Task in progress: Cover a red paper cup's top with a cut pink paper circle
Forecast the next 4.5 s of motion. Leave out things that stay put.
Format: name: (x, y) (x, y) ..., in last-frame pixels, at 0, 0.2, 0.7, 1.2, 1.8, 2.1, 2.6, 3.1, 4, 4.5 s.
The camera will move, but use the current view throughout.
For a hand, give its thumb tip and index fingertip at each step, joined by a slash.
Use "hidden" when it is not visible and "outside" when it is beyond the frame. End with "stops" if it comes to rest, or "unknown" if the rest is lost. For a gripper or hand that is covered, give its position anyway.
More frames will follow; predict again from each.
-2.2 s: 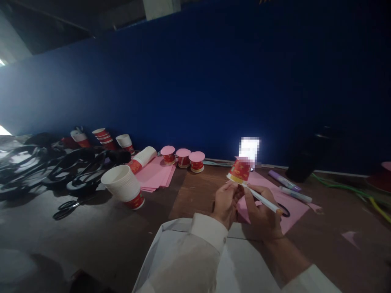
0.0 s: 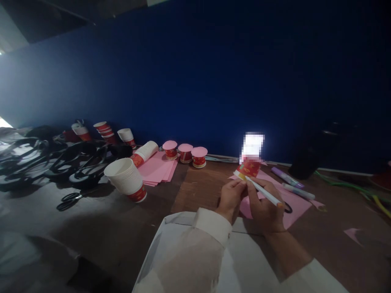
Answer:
left hand: (251, 181)/(249, 181) (248, 178)/(245, 180) (249, 180)/(247, 181) (246, 178)/(244, 178) (253, 182)/(252, 183) (252, 182)/(252, 184) (254, 183)/(254, 188) (248, 184)/(252, 188) (249, 182)/(249, 184) (245, 180)/(245, 179)

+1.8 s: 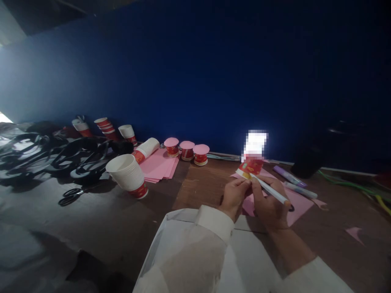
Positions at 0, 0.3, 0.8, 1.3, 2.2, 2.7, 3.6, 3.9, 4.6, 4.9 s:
left hand: (256, 179)/(255, 181) (255, 180)/(255, 182) (257, 181)/(256, 186) (251, 182)/(255, 186) (251, 180)/(252, 181) (248, 178)/(248, 177) stops

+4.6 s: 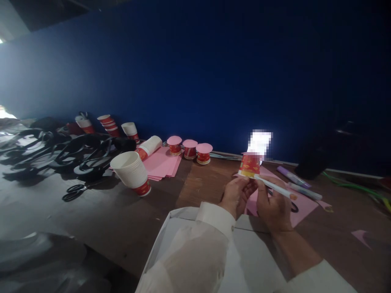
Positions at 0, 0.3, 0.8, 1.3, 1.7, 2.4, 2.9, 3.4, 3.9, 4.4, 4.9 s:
left hand: (249, 177)/(250, 176) (251, 177)/(249, 178) (251, 176)/(250, 177) (256, 177)/(253, 179) (257, 178)/(255, 181) (259, 180)/(259, 185) (258, 181)/(257, 187) (254, 176)/(253, 179) stops

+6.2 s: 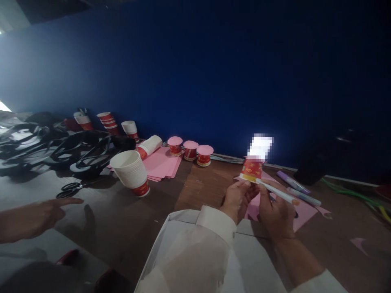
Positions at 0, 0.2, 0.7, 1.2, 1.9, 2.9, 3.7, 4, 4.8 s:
white marker with orange end: (278, 192) (279, 193) (276, 191) (279, 193) (277, 193) (274, 191) (277, 194) (275, 193) (288, 195)
left hand: (253, 180)/(253, 180) (254, 181)/(254, 181) (257, 181)/(256, 183) (256, 180)/(255, 184) (258, 181)/(256, 187) (261, 187)/(260, 192) (256, 190)/(260, 193) (257, 188)/(263, 193) (253, 179)/(252, 180)
right hand: (261, 185)/(257, 182) (261, 185)/(257, 181) (261, 185)/(257, 181) (260, 186)/(257, 181) (261, 185)/(257, 180) (261, 184)/(257, 179) (259, 186)/(256, 183) (258, 186)/(255, 183) (269, 184)/(265, 180)

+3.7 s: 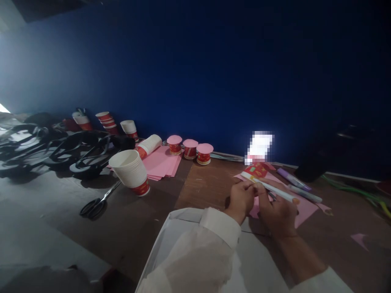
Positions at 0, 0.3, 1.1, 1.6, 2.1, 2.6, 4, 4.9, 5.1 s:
red paper cup with pink paper top: (257, 171) (258, 172) (251, 167) (252, 167) (251, 167) (237, 153) (241, 156) (230, 169) (225, 170)
white marker with orange end: (277, 191) (275, 191) (288, 192) (276, 189) (276, 188) (284, 196) (247, 207) (265, 195) (265, 194)
small orange marker cap: hidden hidden hidden hidden hidden (243, 200) (243, 199) (255, 185) (255, 185)
left hand: (256, 188)/(261, 191) (257, 186)/(263, 191) (253, 177)/(252, 178) (255, 178)/(253, 180) (251, 177)/(252, 178) (232, 167)/(237, 165) (241, 168)/(240, 171) (233, 178)/(227, 176) (231, 178)/(222, 174)
right hand: (259, 184)/(256, 181) (258, 184)/(255, 181) (269, 182)/(266, 178) (261, 183)/(256, 178) (261, 183)/(257, 179) (272, 184)/(269, 179) (245, 203)/(245, 199) (253, 186)/(257, 184) (253, 185)/(258, 183)

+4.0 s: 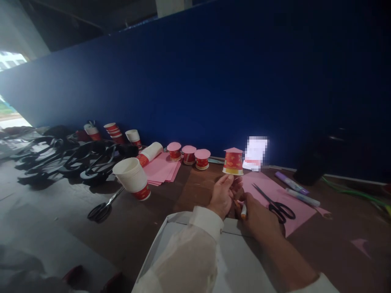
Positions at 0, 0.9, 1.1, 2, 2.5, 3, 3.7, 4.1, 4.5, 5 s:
red paper cup with pink paper top: (233, 161) (226, 174) (220, 174) (253, 183) (263, 184) (237, 181) (189, 163) (184, 162) stops
white marker with orange end: (244, 211) (260, 198) (260, 198) (275, 198) (295, 196) (268, 192) (267, 194) (268, 195) (268, 193) (322, 189)
small orange marker cap: (238, 203) (249, 189) (249, 188) (265, 188) hidden hidden (256, 185) (255, 185) (257, 184) (304, 174)
left hand: (235, 173)/(234, 176) (230, 182)/(224, 181) (227, 182)/(218, 179) (251, 203)/(253, 208) (253, 193)/(248, 181) (244, 191)/(232, 182) (194, 170)/(183, 166) (188, 170)/(178, 165) (185, 175)/(181, 172) (230, 184)/(228, 180)
right hand: (241, 207)/(242, 203) (248, 189)/(253, 188) (248, 189)/(253, 187) (264, 186)/(268, 187) (286, 180)/(290, 185) (253, 180)/(255, 180) (253, 184)/(259, 184) (253, 184)/(258, 185) (254, 183)/(259, 183) (295, 169)/(299, 173)

